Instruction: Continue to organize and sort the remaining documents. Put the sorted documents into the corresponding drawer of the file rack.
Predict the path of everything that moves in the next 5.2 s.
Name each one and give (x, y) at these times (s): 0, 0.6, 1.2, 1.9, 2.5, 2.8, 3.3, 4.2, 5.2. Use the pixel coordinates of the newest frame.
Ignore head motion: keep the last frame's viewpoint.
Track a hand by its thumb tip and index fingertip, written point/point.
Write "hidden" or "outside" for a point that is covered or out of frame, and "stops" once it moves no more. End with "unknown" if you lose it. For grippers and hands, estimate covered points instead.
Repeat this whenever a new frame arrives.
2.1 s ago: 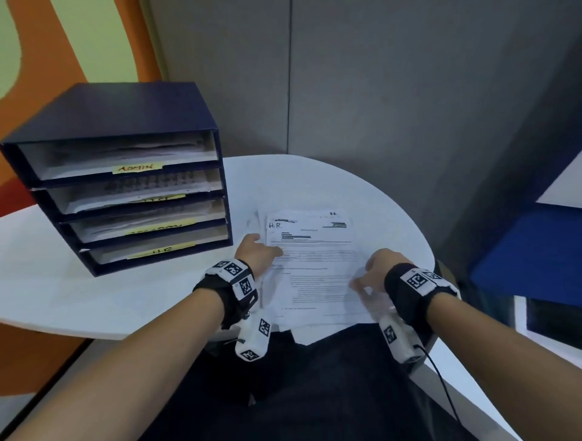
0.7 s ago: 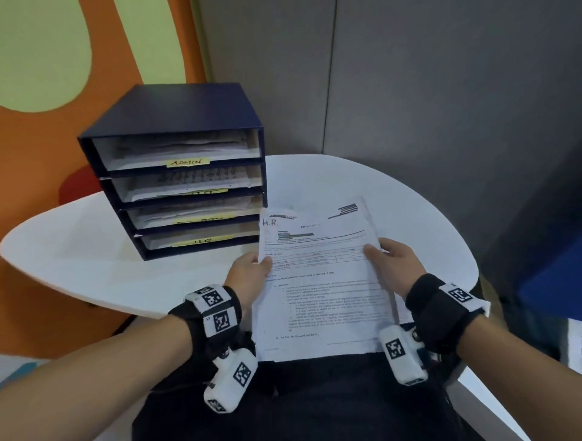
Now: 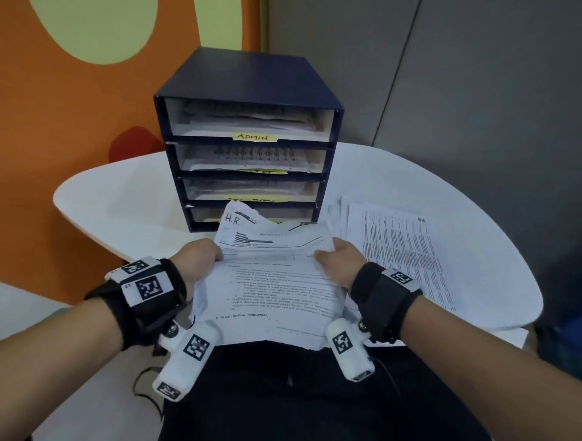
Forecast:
H.R. memo document: (271, 277) (272, 261) (252, 233) hidden hidden hidden hidden hidden hidden
H.R. printed table document: (400, 259) (400, 259) (400, 259) (400, 259) (400, 259) (407, 268) (402, 265) (364, 254) (260, 266)
left hand: (224, 263)/(219, 259) (249, 259)/(257, 265) (226, 219)/(209, 225) (231, 236)/(231, 233) (353, 255)/(325, 242) (381, 268)/(345, 248) (352, 273)/(344, 256) (317, 258)/(320, 269) (209, 266)/(206, 281)
right hand: (315, 250)/(319, 247) (313, 228)/(322, 225) (298, 240)/(303, 238) (296, 235)/(300, 223) (427, 237)/(425, 234) (435, 289)/(450, 270) (432, 279)/(454, 266) (405, 242)/(404, 241) (307, 259)/(316, 249)

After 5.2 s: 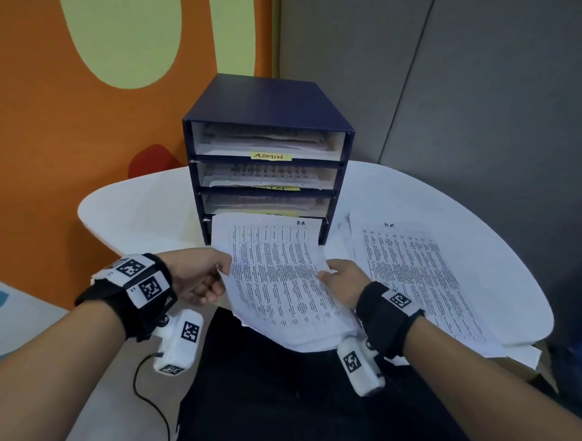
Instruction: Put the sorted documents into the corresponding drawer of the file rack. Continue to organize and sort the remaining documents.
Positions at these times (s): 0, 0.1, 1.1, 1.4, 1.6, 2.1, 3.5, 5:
H.R. printed table document: (276, 277) (268, 280) (275, 252) (270, 234) (265, 229) hidden hidden hidden
H.R. printed table document: (414, 277) (414, 277) (414, 277) (414, 277) (414, 277) (414, 277) (401, 287) (350, 299)
left hand: (226, 277)/(223, 291) (222, 280)/(219, 296) (238, 269)/(241, 277) (231, 238)/(227, 246) (222, 237)/(222, 242) (230, 241)/(230, 240) (394, 279)/(378, 270) (285, 254)/(288, 281)
right hand: (319, 272)/(326, 263) (311, 273)/(315, 267) (319, 240)/(325, 243) (312, 247)/(321, 242) (302, 238)/(312, 237) (293, 232)/(297, 230) (460, 298)/(468, 295) (411, 340)/(391, 327)

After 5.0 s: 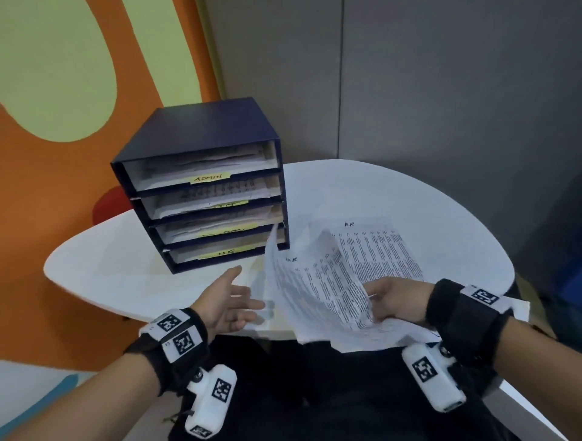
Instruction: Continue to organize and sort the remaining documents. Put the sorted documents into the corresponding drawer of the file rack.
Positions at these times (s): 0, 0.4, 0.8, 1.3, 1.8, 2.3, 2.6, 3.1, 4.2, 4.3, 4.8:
H.R. printed table document: (323, 296) (263, 308) (258, 294) (251, 284) (260, 300) (238, 262) (236, 252) hidden hidden hidden hidden
H.R. printed table sheet: (377, 259) (377, 259) (377, 259) (377, 259) (377, 259) (377, 259) (377, 259) (377, 259) (327, 304) (325, 302) (300, 320)
left hand: (243, 267)/(253, 292) (204, 238)/(224, 261) (181, 246)/(218, 263) (196, 256)/(208, 265) (213, 289)/(210, 290) (211, 277)/(210, 283) (193, 254)/(196, 263) (202, 262)/(204, 263) (283, 289)/(284, 297) (282, 286)/(280, 302) (242, 245)/(254, 269)
right hand: (374, 322)/(358, 314) (319, 302)/(298, 289) (327, 278)/(314, 268) (288, 276)/(299, 267) (293, 289)/(298, 284) (271, 247)/(275, 245) (265, 254)/(267, 256) (260, 253)/(263, 245) (342, 282)/(355, 282) (341, 282)/(349, 275) (299, 316)/(313, 300)

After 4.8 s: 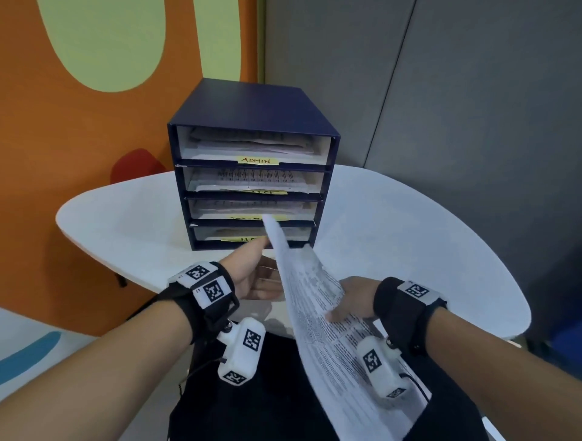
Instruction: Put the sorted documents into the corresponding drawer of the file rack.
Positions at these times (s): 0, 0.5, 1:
H.R. printed table sheet: (327, 323) (277, 284) (262, 266)
left hand: (279, 236)/(286, 263) (212, 215)/(237, 244) (241, 244)/(235, 251)
right hand: (321, 318)/(332, 304) (301, 256)/(316, 261) (296, 247)/(308, 252)

